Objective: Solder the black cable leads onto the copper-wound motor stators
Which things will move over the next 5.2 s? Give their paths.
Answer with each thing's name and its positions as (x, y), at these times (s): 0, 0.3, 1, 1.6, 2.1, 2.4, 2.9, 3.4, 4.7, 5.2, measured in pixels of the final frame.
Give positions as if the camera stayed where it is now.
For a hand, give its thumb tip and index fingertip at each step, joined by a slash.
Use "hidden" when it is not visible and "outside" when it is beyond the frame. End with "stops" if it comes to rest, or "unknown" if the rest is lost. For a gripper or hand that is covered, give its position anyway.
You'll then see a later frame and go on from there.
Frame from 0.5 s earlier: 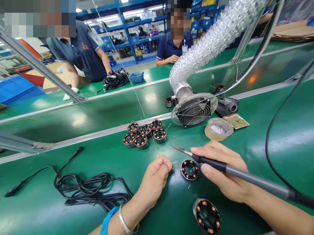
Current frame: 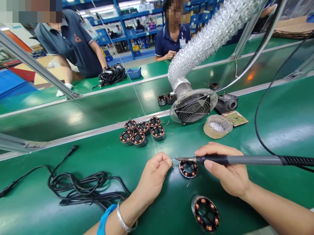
grey-handled soldering iron: (235, 160) (234, 164) (236, 180) (235, 175) (223, 173) (233, 181) (235, 182) (234, 181) (197, 176) (198, 174)
left hand: (173, 160)/(168, 168) (174, 160)/(169, 167) (174, 160)/(169, 168) (173, 160)/(169, 168) (173, 160)/(169, 168) (172, 160)/(169, 168) (173, 160)/(169, 168) (174, 160)/(169, 168) (179, 163)/(169, 172) (176, 161)/(169, 169)
right hand: (205, 158)/(198, 157) (204, 162)/(196, 160) (208, 173)/(195, 170) (207, 165)/(198, 156) (196, 160)/(186, 149) (208, 174)/(195, 172) (209, 173)/(195, 169) (209, 172)/(195, 168) (184, 168)/(173, 163) (183, 164)/(176, 161)

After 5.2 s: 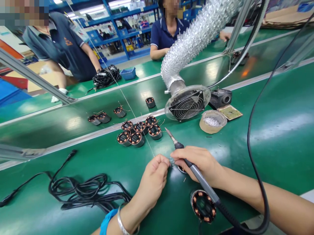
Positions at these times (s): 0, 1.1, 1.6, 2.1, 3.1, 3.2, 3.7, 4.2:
grey-handled soldering iron: (194, 168) (231, 182) (234, 192) (234, 190) (202, 181) (206, 181) (199, 185) (202, 174)
copper-wound motor stator: (182, 167) (185, 164) (185, 164) (185, 164) (182, 163) (184, 163) (186, 162) (183, 164)
thin silver solder wire: (130, 109) (135, 113) (136, 113) (135, 113) (134, 113) (144, 113) (141, 112) (138, 112)
left hand: (172, 158)/(166, 167) (171, 161)/(168, 171) (171, 161)/(168, 171) (172, 161)/(168, 172) (175, 169)/(176, 185) (175, 168)/(176, 181) (180, 167)/(180, 181) (177, 164)/(171, 179)
right hand: (180, 160)/(172, 158) (205, 176)/(193, 172) (211, 181)/(197, 176) (210, 180)/(196, 174) (186, 171)/(177, 174) (189, 172)/(178, 173) (187, 177)/(174, 180) (188, 168)/(180, 165)

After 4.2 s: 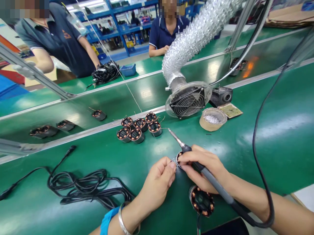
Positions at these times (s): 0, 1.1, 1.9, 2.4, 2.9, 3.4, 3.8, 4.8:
grey-handled soldering iron: (202, 170) (200, 167) (240, 165) (241, 173) (245, 184) (249, 175) (232, 150) (193, 166)
black power cable: (83, 185) (93, 182) (91, 183) (92, 183) (94, 182) (94, 182) (91, 183) (93, 178)
left hand: (177, 159)/(171, 174) (177, 156)/(170, 171) (176, 159)/(171, 173) (174, 160)/(171, 173) (174, 160)/(171, 174) (174, 160)/(170, 173) (175, 158)/(172, 172) (171, 156)/(169, 163)
right hand: (188, 163)/(180, 160) (186, 156)/(177, 153) (212, 165)/(204, 161) (214, 171)/(204, 167) (217, 179)/(206, 173) (219, 165)/(210, 156) (216, 135)/(212, 132) (178, 161)/(171, 162)

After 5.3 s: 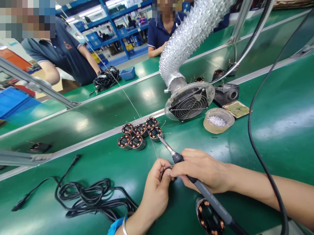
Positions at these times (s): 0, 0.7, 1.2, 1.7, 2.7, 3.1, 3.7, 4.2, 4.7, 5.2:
grey-handled soldering iron: (195, 181) (193, 163) (195, 164) (198, 173) (199, 173) (199, 173) (199, 171) (197, 173) stops
thin silver solder wire: (134, 108) (137, 109) (134, 109) (139, 108) (135, 113) (136, 112) (142, 109) (138, 109) (138, 110) (143, 108)
left hand: (174, 166)/(171, 172) (174, 168)/(173, 176) (177, 171)/(170, 176) (179, 173)/(173, 182) (177, 173)/(174, 185) (181, 174)/(180, 182) (176, 170)/(175, 175) (178, 172)/(177, 177) (175, 170)/(174, 183) (174, 174)/(173, 181)
right hand: (181, 174)/(175, 178) (184, 166)/(175, 156) (186, 167)/(177, 157) (187, 172)/(177, 165) (188, 169)/(182, 167) (188, 172)/(180, 165) (185, 171)/(179, 163) (187, 172)/(177, 165) (187, 172)/(179, 169) (188, 170)/(182, 171)

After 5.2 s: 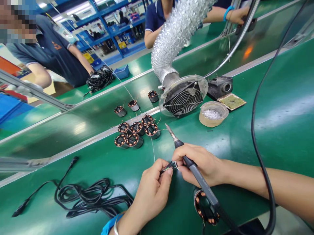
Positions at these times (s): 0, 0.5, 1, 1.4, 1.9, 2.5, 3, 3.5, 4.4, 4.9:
thin silver solder wire: (137, 106) (134, 107) (133, 108) (137, 108) (135, 108) (130, 108) (133, 109) (133, 108) (130, 108) (128, 109)
left hand: (171, 169)/(171, 176) (173, 168)/(175, 174) (175, 167)/(176, 170) (173, 168)/(174, 173) (172, 167)/(173, 174) (176, 166)/(175, 174) (176, 167)/(175, 173) (174, 168)/(175, 174) (175, 168)/(170, 177) (175, 169)/(168, 176)

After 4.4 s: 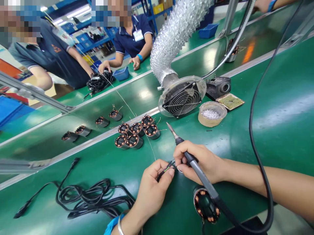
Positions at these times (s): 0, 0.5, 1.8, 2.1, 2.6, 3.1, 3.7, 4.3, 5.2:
black power cable: (92, 198) (91, 200) (97, 195) (100, 194) (103, 191) (103, 191) (102, 192) (95, 195) (96, 194)
thin silver solder wire: (130, 109) (128, 110) (138, 111) (137, 111) (135, 112) (134, 113) (136, 113) (130, 112) (132, 113)
left hand: (175, 168)/(170, 177) (174, 168)/(168, 176) (173, 169)/(170, 179) (170, 169)/(168, 178) (174, 168)/(174, 173) (176, 168)/(176, 176) (174, 167)/(175, 175) (176, 168)/(175, 174) (174, 167)/(175, 171)

